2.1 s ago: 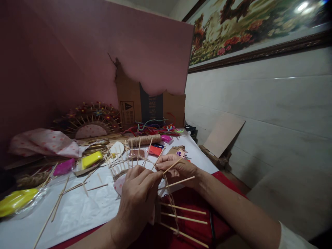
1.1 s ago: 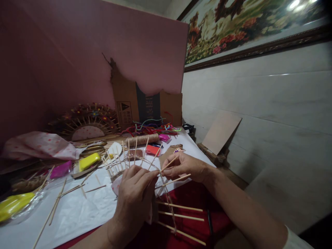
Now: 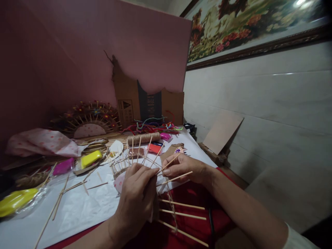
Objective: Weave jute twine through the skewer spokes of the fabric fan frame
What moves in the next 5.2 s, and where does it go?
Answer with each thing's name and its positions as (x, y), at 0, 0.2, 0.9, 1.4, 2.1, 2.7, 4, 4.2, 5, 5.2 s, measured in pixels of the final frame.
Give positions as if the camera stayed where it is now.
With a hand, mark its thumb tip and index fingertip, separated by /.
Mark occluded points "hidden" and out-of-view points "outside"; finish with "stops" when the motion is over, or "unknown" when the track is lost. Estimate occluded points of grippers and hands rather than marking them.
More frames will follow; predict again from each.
fabric fan frame with skewer spokes: (155, 190) (155, 190) (153, 191) (152, 192) (149, 191) (147, 189) stops
floral hot glue gun: (179, 151) (179, 151) (179, 151) (179, 151) (179, 151) (183, 160) (180, 151) (182, 149) (190, 149) (189, 149)
jute twine strand: (164, 177) (164, 176) (162, 175) (162, 177) (159, 176) stops
left hand: (155, 178)/(163, 174) (155, 178)/(164, 172) (150, 173)/(155, 171) (151, 168)/(152, 169) (147, 172)/(153, 166) (146, 172)/(150, 170) stops
right hand: (165, 174)/(166, 174) (165, 174)/(165, 174) (162, 168)/(161, 169) (163, 175)/(160, 171) (160, 161)/(158, 166) (179, 153)/(183, 156) (181, 161)/(181, 155) (182, 162)/(182, 153) (188, 157)/(195, 161) (187, 157)/(189, 159)

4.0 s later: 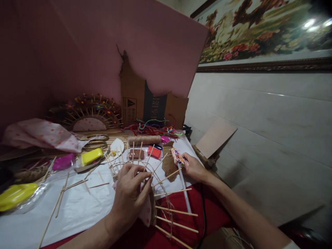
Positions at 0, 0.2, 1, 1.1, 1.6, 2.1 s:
floral hot glue gun: (179, 158) (181, 157) (190, 158) (190, 159) (191, 165) (197, 155)
right hand: (180, 168)/(179, 162) (180, 169)/(181, 160) (187, 166)/(193, 170) (186, 166)/(188, 167) (185, 175)/(185, 177) (190, 171)/(187, 168)

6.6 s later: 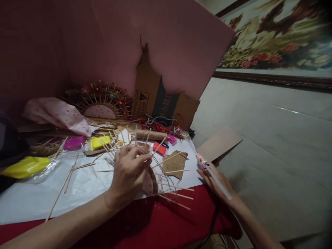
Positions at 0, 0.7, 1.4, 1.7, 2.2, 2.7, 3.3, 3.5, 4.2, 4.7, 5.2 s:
fabric fan frame with skewer spokes: (148, 175) (140, 179) (145, 186) (147, 187) (146, 189) stops
floral hot glue gun: (203, 166) (183, 168) (182, 158) stops
jute twine strand: (163, 174) (156, 171) (157, 177) (157, 178) (157, 178) (157, 179) stops
left hand: (147, 160)/(151, 160) (144, 157)/(141, 169) (150, 172)/(152, 175) (150, 172)/(154, 176) (150, 173)/(155, 176) (150, 173)/(155, 179) (151, 174)/(155, 179) (152, 173)/(155, 178) (153, 175)/(155, 180) (152, 175)/(156, 177) (153, 175)/(158, 175)
right hand: (200, 168)/(201, 165) (179, 157)/(175, 159) (157, 171)/(156, 173) (157, 170)/(157, 172) (157, 174)/(156, 174) (156, 173)/(155, 176) (157, 173)/(157, 177) (158, 173)/(157, 177) (158, 174)/(158, 177) (161, 171)/(159, 173) (159, 173)/(157, 176)

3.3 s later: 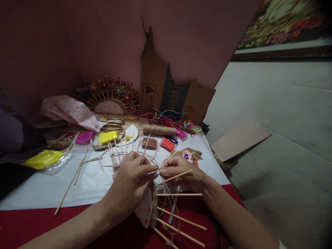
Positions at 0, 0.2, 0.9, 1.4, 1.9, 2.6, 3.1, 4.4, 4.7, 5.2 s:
floral hot glue gun: (189, 158) (189, 158) (189, 158) (189, 158) (189, 158) (189, 158) (196, 165) (192, 160) (198, 156) (199, 162)
jute twine strand: (162, 179) (162, 179) (163, 180) (163, 180) (163, 180) (164, 180) (161, 185) stops
left hand: (155, 172)/(159, 177) (155, 171)/(159, 176) (156, 173)/(159, 178) (156, 173)/(161, 175) (156, 174)/(162, 174) (154, 174)/(164, 171) (148, 176)/(159, 170) (145, 179)/(156, 174) stops
right hand: (161, 172)/(162, 175) (162, 171)/(162, 175) (162, 173)/(163, 176) (166, 170)/(164, 171) (164, 172)/(162, 174) (164, 171)/(163, 173) (195, 151)/(198, 159) (198, 165)/(193, 159) (198, 163)/(198, 162) (198, 171)/(198, 181)

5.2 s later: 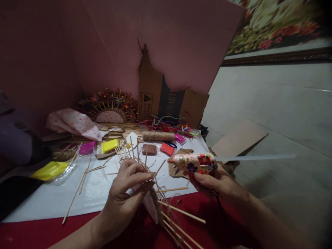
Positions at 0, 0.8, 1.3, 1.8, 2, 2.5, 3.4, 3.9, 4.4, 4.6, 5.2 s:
floral hot glue gun: (195, 165) (182, 173) (183, 172) (183, 172) (181, 173) (181, 172) (182, 170) (182, 171) (183, 171) (183, 171) (186, 166)
right hand: (195, 173)/(196, 183) (183, 185)/(174, 181) (183, 182)/(179, 185) (183, 182)/(190, 194) (182, 183)/(186, 193) (181, 181)/(186, 192) (182, 179)/(183, 192) (182, 178)/(180, 189) (182, 178)/(184, 195) (181, 178)/(184, 195) (189, 171)/(185, 188)

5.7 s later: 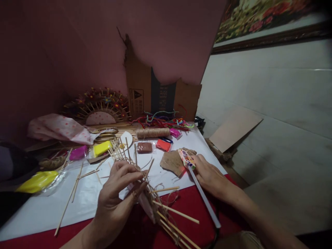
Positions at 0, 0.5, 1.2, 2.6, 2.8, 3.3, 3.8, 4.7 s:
floral hot glue gun: (188, 160) (184, 164) (177, 158) stops
jute twine strand: (153, 190) (152, 188) (151, 183) (151, 182) (152, 182) (152, 180) stops
right hand: (193, 168)/(187, 161) (192, 170)/(185, 157) (155, 177)/(148, 181) (152, 174)/(154, 182) (153, 172)/(153, 181) (156, 169)/(153, 179) (157, 168)/(154, 178) (159, 166)/(154, 175)

